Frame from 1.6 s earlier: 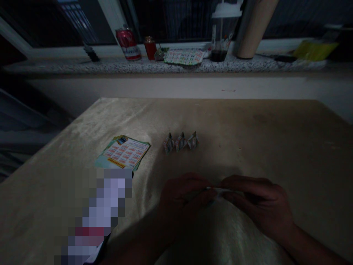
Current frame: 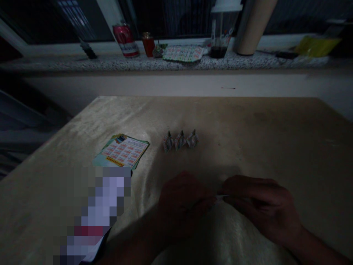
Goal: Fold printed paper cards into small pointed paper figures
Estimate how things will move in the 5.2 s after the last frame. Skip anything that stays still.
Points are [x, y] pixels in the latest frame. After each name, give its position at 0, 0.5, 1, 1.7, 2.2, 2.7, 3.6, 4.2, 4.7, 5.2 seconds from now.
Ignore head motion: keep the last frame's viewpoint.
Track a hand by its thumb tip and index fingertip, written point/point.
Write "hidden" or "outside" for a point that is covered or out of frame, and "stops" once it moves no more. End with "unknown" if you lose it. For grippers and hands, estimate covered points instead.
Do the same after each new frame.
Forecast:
printed paper card being folded: [220, 197] [214, 204] [213, 208] [215, 216] [205, 195] [210, 202] [213, 192] [214, 200] [222, 203] [221, 190]
left hand: [215, 200]/[218, 203] [213, 197]/[218, 198] [211, 188]/[213, 196] [210, 183]/[208, 195] [200, 170]/[196, 181] [211, 180]/[205, 193] [210, 187]/[207, 195] [210, 177]/[204, 190] [213, 196]/[209, 172] [217, 208]/[210, 182]
right hand: [227, 198]/[220, 200] [222, 198]/[218, 201] [219, 194]/[218, 204] [215, 195]/[225, 212] [216, 188]/[213, 197] [214, 198]/[215, 205] [218, 192]/[220, 199] [216, 185]/[220, 197] [218, 186]/[214, 195] [241, 185]/[223, 169]

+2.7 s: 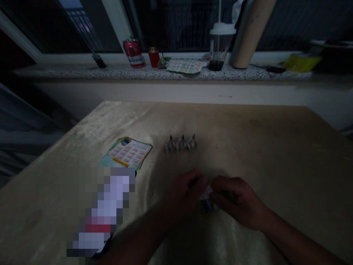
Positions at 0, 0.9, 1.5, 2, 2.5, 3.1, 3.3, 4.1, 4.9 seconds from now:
printed paper card being folded: [208, 199] [210, 190] [211, 198] [218, 200] [218, 189] [218, 181] [217, 178] [212, 182] [212, 177]
left hand: [209, 179]/[203, 191] [208, 185]/[205, 193] [208, 177]/[203, 189] [210, 193]/[207, 172] [214, 205]/[208, 182] [211, 192]/[204, 168] [205, 186]/[199, 164] [203, 200]/[213, 196] [204, 185]/[206, 184]
right hand: [212, 195]/[212, 202] [215, 190]/[217, 196] [213, 183]/[216, 195] [215, 185]/[212, 193] [234, 183]/[220, 170] [213, 201]/[215, 163] [221, 189]/[218, 162] [218, 184]/[214, 178] [221, 186]/[213, 178]

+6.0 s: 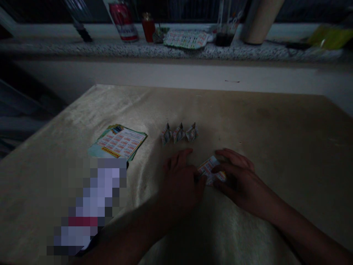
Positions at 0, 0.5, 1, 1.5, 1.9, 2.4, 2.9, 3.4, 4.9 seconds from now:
printed paper card being folded: [211, 171] [211, 170] [212, 166] [212, 169] [212, 170] [210, 173] [214, 175] [206, 163] [209, 164]
left hand: [203, 176]/[199, 180] [204, 176]/[199, 181] [204, 177]/[205, 174] [214, 184]/[204, 172] [202, 185]/[202, 180] [189, 187]/[200, 185] [197, 185]/[203, 183] [198, 168]/[200, 166] [202, 170]/[198, 173]
right hand: [218, 180]/[212, 173] [219, 180]/[206, 171] [220, 182]/[205, 172] [223, 181]/[204, 172] [216, 182]/[203, 173] [221, 185]/[205, 175] [218, 181]/[218, 173] [207, 173]/[213, 185] [217, 173]/[220, 178]

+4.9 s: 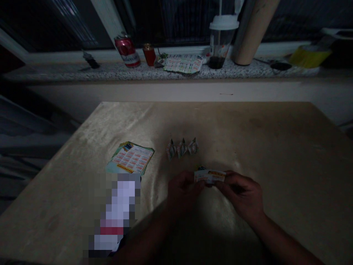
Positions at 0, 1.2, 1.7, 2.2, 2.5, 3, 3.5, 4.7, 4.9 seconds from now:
printed paper card being folded: [210, 177] [209, 173] [209, 176] [205, 174] [205, 173] [205, 173] [205, 172] [203, 183] [203, 183]
left hand: [204, 181]/[201, 184] [211, 182]/[192, 173] [212, 182]/[192, 175] [208, 182]/[190, 177] [207, 181]/[193, 170] [206, 181]/[196, 167] [206, 180]/[197, 163] [197, 191]/[202, 196] [197, 197]/[202, 198]
right hand: [216, 183]/[219, 188] [216, 178]/[220, 184] [211, 184]/[212, 190] [214, 180]/[207, 187] [212, 181]/[210, 190] [211, 180]/[210, 190] [211, 179]/[211, 192] [210, 186]/[205, 186] [209, 185]/[205, 184]

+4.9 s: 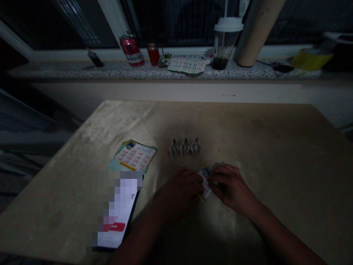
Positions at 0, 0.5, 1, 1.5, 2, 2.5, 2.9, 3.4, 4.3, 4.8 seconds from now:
left hand: [199, 196]/[203, 197] [199, 181]/[198, 182] [199, 180]/[195, 180] [200, 187]/[193, 186] [191, 186]/[190, 176] [200, 188]/[202, 179] [207, 194]/[207, 192] [203, 198]/[203, 184] [196, 198]/[196, 197] [193, 189]/[192, 187]
right hand: [210, 184]/[206, 184] [210, 184]/[207, 184] [209, 185]/[206, 183] [209, 185]/[207, 182] [210, 184]/[209, 176] [211, 179]/[210, 180] [210, 179]/[210, 183] [206, 191]/[206, 185] [210, 195]/[205, 195] [208, 189]/[207, 189]

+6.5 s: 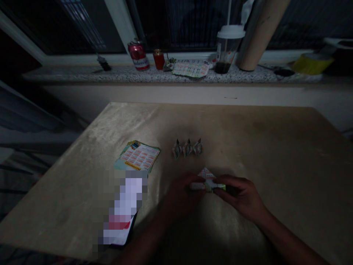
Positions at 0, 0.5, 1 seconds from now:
left hand: [201, 190]/[204, 182] [201, 187]/[204, 182] [204, 189]/[207, 190]

